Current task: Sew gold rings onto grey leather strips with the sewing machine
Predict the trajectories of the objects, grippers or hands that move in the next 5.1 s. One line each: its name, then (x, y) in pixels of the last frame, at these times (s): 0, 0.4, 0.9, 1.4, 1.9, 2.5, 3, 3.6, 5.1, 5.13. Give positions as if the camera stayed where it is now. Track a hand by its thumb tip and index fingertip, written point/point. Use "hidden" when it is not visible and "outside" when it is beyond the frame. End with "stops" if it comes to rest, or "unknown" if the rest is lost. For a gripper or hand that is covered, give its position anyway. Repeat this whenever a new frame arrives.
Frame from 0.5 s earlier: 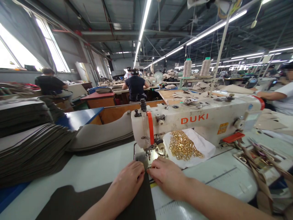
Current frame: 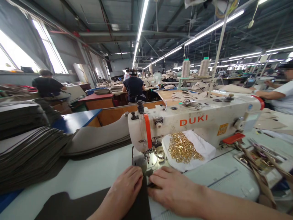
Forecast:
dark grey leather panel: (101, 207) (101, 200) (103, 198) (101, 200) (99, 203) (98, 205) (108, 186) (112, 179) (106, 185) (107, 184)
small grey leather strip: (148, 174) (148, 173) (149, 173) (145, 175) (145, 175) (144, 176) (148, 163) (148, 161) (147, 164) (147, 164)
left hand: (140, 175)/(144, 180) (140, 175)/(144, 182) (141, 175)/(145, 181) (141, 175)/(145, 180) (141, 175)/(145, 180) (140, 177)/(146, 180) (145, 163)/(149, 166) (146, 158)/(149, 162) (140, 170)/(147, 164) (140, 170)/(147, 164)
right hand: (154, 201)/(151, 194) (144, 206)/(147, 198) (145, 207)/(147, 199) (147, 197)/(145, 187) (147, 196)/(144, 187) (146, 194)/(145, 188) (152, 178)/(151, 176) (153, 174)/(151, 172) (152, 179)/(151, 179) (152, 179)/(151, 179)

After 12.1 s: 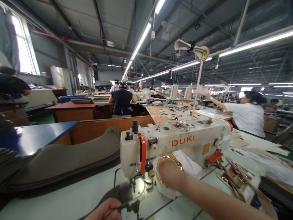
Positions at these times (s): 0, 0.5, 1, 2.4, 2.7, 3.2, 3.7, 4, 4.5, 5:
dark grey leather panel: (103, 206) (103, 206) (103, 206) (103, 206) (103, 206) (103, 206) (103, 206) (103, 206) (103, 206) outside
gold D-ring: hidden (158, 179) (137, 207) (122, 215) (122, 214) outside (117, 219) (121, 217) (118, 218) outside
small grey leather strip: hidden hidden (129, 213) (119, 217) (116, 219) outside (122, 216) (123, 213) (123, 214) (132, 213)
right hand: (163, 176)/(159, 175) (156, 179)/(157, 177) (137, 208)/(140, 203) outside/(125, 216) (122, 213)/(124, 212) outside (128, 219)/outside (126, 219)/outside (127, 219)/outside (137, 219)/outside

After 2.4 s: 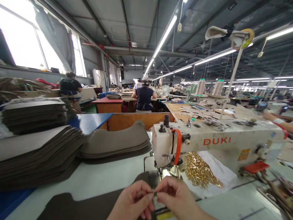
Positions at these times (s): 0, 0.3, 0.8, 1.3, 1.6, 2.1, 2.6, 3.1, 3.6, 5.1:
dark grey leather panel: (98, 206) (98, 206) (98, 206) (98, 206) (98, 206) (98, 206) (112, 215) (115, 219) outside (119, 217)
gold D-ring: (155, 194) (154, 193) (153, 200) (151, 196) (153, 196) (151, 195) (158, 199) hidden hidden hidden
small grey leather strip: (152, 195) (150, 195) (155, 200) (154, 195) (155, 193) (155, 193) (162, 195) (158, 193) (159, 190) (160, 189)
left hand: (155, 192)/(151, 197) (153, 191)/(152, 190) (152, 208)/(150, 205) (153, 203)/(147, 202) (155, 200)/(150, 194) (151, 200)/(148, 198) (146, 203)/(152, 191) (155, 195)/(157, 198) (155, 192)/(158, 197) (157, 190)/(160, 196)
right hand: (155, 198)/(157, 196) (155, 192)/(155, 192) (153, 218)/(153, 200) (159, 200)/(159, 202) (158, 199)/(159, 202) (158, 198)/(157, 201) (167, 202)/(165, 203) (157, 193)/(160, 198) (160, 192)/(162, 197) (166, 196)/(166, 200)

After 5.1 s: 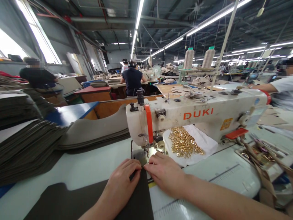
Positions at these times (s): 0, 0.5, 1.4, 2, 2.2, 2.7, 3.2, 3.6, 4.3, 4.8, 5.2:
dark grey leather panel: (94, 200) (95, 199) (98, 192) (96, 193) (97, 191) (98, 188) (98, 192) (95, 196) (93, 198) (93, 195) (97, 191)
right hand: (150, 171)/(150, 174) (153, 177)/(151, 178) (145, 194)/(146, 190) (146, 195)/(146, 191) (146, 195)/(147, 191) (144, 195)/(147, 191) (145, 186)/(143, 180) (146, 185)/(143, 180) (146, 187)/(145, 181) (146, 192)/(144, 184) (146, 192)/(145, 184)

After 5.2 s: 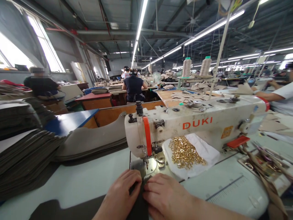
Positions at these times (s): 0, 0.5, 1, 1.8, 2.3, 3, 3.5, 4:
dark grey leather panel: (92, 210) (95, 205) (91, 213) (90, 216) (102, 195) (107, 185) (102, 192) (101, 192)
small grey leather strip: (146, 179) (147, 178) (143, 182) (143, 182) (147, 169) (148, 165) (147, 169) (146, 168)
left hand: (139, 181)/(142, 188) (139, 181)/(141, 186) (140, 182)/(142, 189) (136, 185)/(144, 186) (143, 170)/(149, 173) (145, 165)/(147, 166) (142, 170)/(147, 169) (136, 179)/(147, 172)
right hand: (145, 210)/(145, 200) (145, 210)/(145, 200) (145, 206)/(143, 197) (145, 203)/(143, 197) (149, 186)/(150, 184) (150, 182)/(152, 182) (149, 190)/(150, 189) (149, 192)/(151, 190)

